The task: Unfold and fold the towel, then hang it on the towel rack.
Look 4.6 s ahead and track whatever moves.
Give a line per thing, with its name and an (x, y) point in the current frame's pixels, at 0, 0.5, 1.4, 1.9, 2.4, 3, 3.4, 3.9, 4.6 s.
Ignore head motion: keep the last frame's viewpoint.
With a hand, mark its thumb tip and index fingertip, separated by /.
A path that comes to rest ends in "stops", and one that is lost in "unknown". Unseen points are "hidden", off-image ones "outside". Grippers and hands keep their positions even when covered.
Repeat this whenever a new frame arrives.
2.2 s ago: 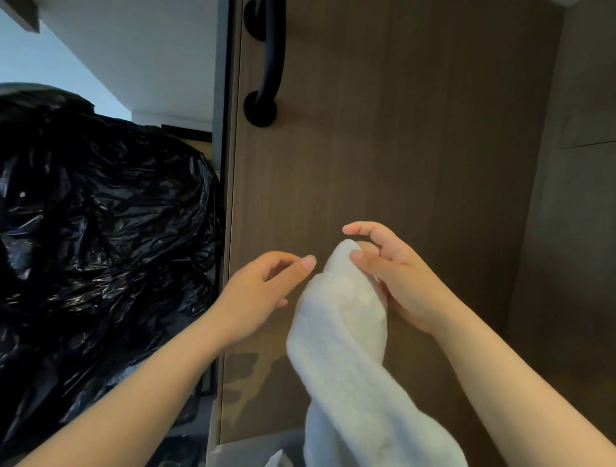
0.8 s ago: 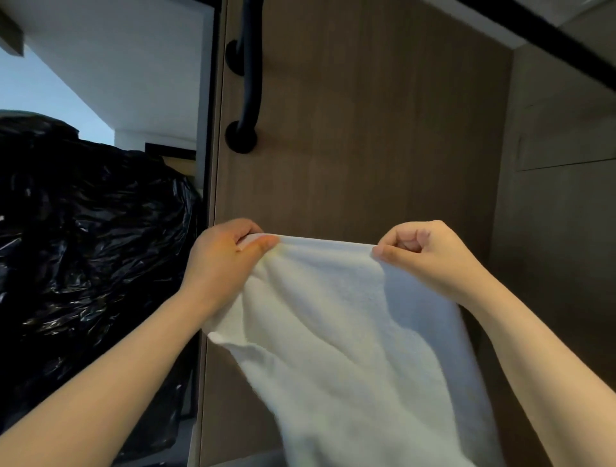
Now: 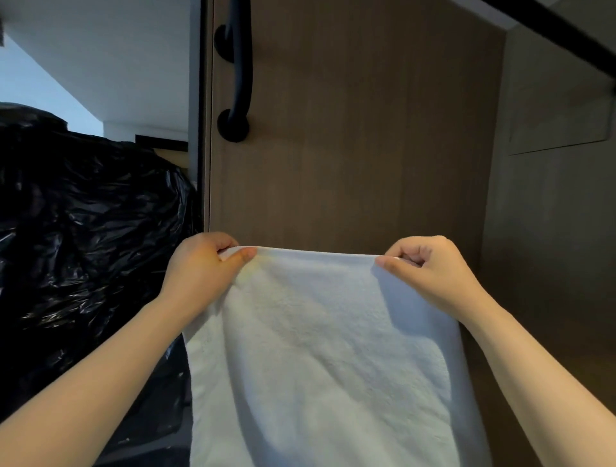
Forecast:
white terry towel: (332, 361) (327, 384) (302, 369) (294, 375) (286, 378) (287, 390) (283, 397) outside outside
left hand: (253, 245)/(244, 262) (316, 277)/(323, 275) (276, 268)/(278, 250) (279, 266)/(274, 278) (244, 271)/(243, 266) (271, 281)/(266, 288) (250, 280)/(248, 287) (266, 372)/(261, 338) outside
right hand: (376, 256)/(381, 270) (326, 265)/(326, 278) (338, 263)/(339, 279) (311, 276)/(315, 290) (327, 288)/(327, 295) (316, 291)/(317, 298) (349, 294)/(345, 295) (322, 358)/(316, 371) (308, 462)/(298, 459)

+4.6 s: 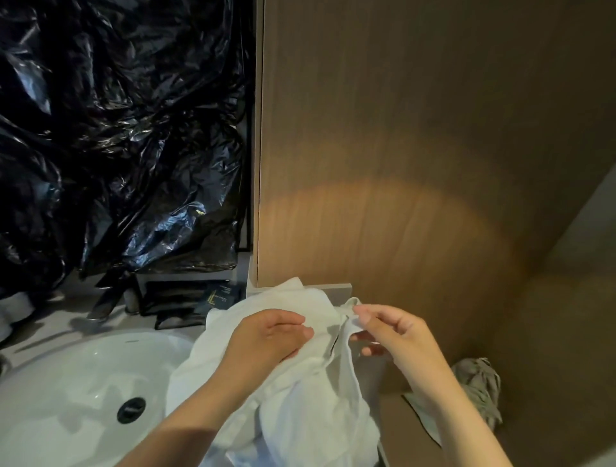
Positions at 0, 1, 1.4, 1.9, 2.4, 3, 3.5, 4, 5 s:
white terry towel: (303, 395) (328, 402) (311, 390) (301, 392) (303, 390) (291, 325) (328, 232) (312, 235) (322, 252)
left hand: (311, 334)/(305, 323) (332, 321)/(326, 335) (310, 303)/(319, 304) (299, 307)/(318, 303) (307, 300)/(313, 303) (303, 188)/(308, 196) (313, 45)/(310, 73) (268, 18)/(261, 49) (235, 109)/(231, 127)
right hand: (360, 314)/(350, 310) (395, 331)/(387, 328) (332, 298)/(333, 303) (317, 299)/(316, 304) (314, 292)/(315, 297) (330, 213)/(326, 246) (364, 90)/(354, 118) (405, 164)/(425, 194) (448, 182)/(465, 202)

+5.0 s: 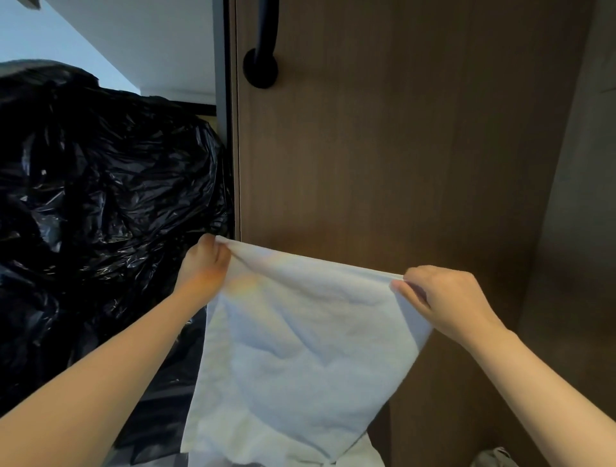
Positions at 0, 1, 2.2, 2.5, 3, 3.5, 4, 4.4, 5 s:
white terry towel: (298, 356) (294, 348) (314, 431) (315, 444) (316, 464) (322, 441) (340, 382) (338, 378) (319, 391)
left hand: (218, 241)/(215, 253) (210, 232)/(214, 242) (307, 341)/(300, 341) (315, 382)/(305, 364) (320, 395)/(310, 404) (290, 388)/(283, 416) (289, 332)/(292, 342) (273, 326)/(277, 333) (264, 317)/(267, 320)
right hand: (393, 283)/(409, 298) (394, 277)/(415, 277) (331, 353)/(322, 347) (340, 350)/(336, 366) (341, 358)/(331, 364) (358, 314)/(356, 320) (381, 238)/(376, 249) (405, 233)/(398, 246) (409, 266)/(408, 271)

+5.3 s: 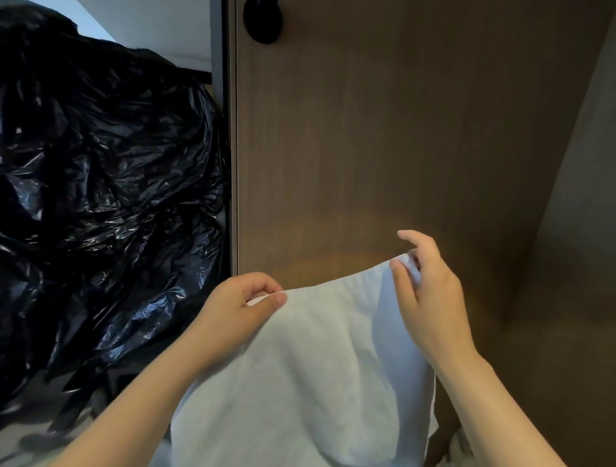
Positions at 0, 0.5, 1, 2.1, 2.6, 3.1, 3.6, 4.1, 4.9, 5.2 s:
white terry towel: (318, 380) (316, 422) (315, 422) (317, 400) (319, 382) (322, 384) (307, 395) (309, 390) (312, 404) (315, 399)
left hand: (283, 295)/(282, 306) (316, 324)/(319, 328) (299, 359)/(290, 346) (256, 317)/(253, 311) (249, 270)/(245, 282) (265, 284)/(275, 281) (304, 276)/(305, 259) (308, 299)/(293, 299) (309, 310)/(319, 307) (306, 303)/(313, 298)
right hand: (390, 262)/(396, 235) (330, 326)/(327, 333) (347, 315)/(351, 323) (359, 307)/(359, 316) (402, 275)/(395, 274) (395, 291)/(388, 280) (312, 287)/(302, 272) (334, 263)/(322, 280) (333, 276)/(337, 285) (337, 273)/(343, 280)

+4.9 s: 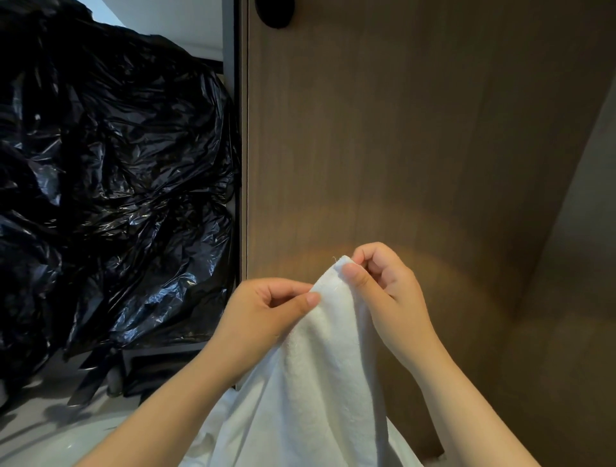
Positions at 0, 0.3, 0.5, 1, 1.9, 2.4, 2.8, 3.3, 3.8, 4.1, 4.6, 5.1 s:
white terry towel: (318, 385) (321, 381) (325, 378) (357, 362) (387, 282) (402, 288) (369, 288) (347, 319) (325, 360) (323, 347) (327, 353) (304, 383)
left hand: (316, 295)/(327, 292) (314, 289)/(321, 284) (322, 286)/(329, 285) (322, 328)/(279, 344) (254, 237)/(258, 239) (259, 197)/(258, 210) (231, 160)/(234, 175) (211, 183)/(220, 190) (223, 242)/(220, 255) (228, 241)/(224, 253) (261, 243)/(263, 255) (280, 266)/(285, 263)
right hand: (341, 262)/(345, 272) (345, 259)/(351, 267) (354, 251)/(358, 257) (395, 204)/(387, 192) (518, 125)/(505, 116) (563, 127)/(549, 117) (542, 143)/(529, 134) (522, 193)/(508, 185) (449, 251)/(448, 244) (437, 253)/(438, 245) (392, 249)/(388, 232) (314, 280)/(303, 260)

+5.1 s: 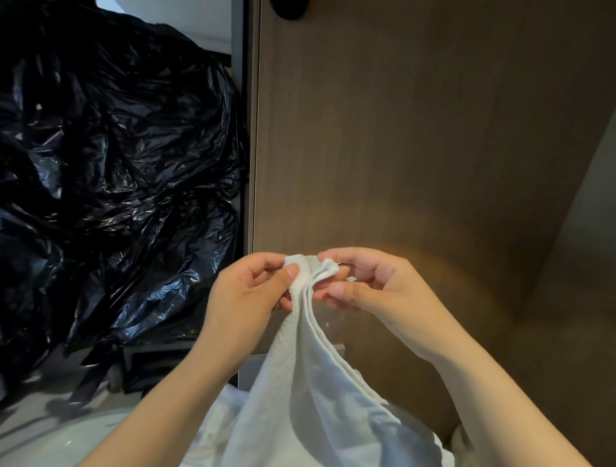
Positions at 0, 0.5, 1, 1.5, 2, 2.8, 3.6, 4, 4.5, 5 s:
white terry towel: (318, 390) (309, 394) (305, 396) (304, 393) (302, 375) (285, 323) (302, 343) (311, 365) (309, 382) (321, 386)
left hand: (292, 268)/(297, 265) (296, 266)/(306, 259) (293, 267)/(306, 259) (305, 279)/(312, 259) (295, 257)/(299, 234) (245, 193)/(248, 174) (302, 222)/(289, 205) (324, 266)/(316, 257) (319, 293)/(313, 286) (294, 343)/(273, 364)
right hand: (329, 284)/(318, 263) (314, 278)/(320, 281) (307, 274)/(314, 275) (310, 271)/(314, 275) (317, 251)/(316, 254) (358, 224)/(365, 188) (357, 240)/(348, 229) (343, 219)/(339, 228) (345, 228)/(339, 237) (371, 222)/(367, 229)

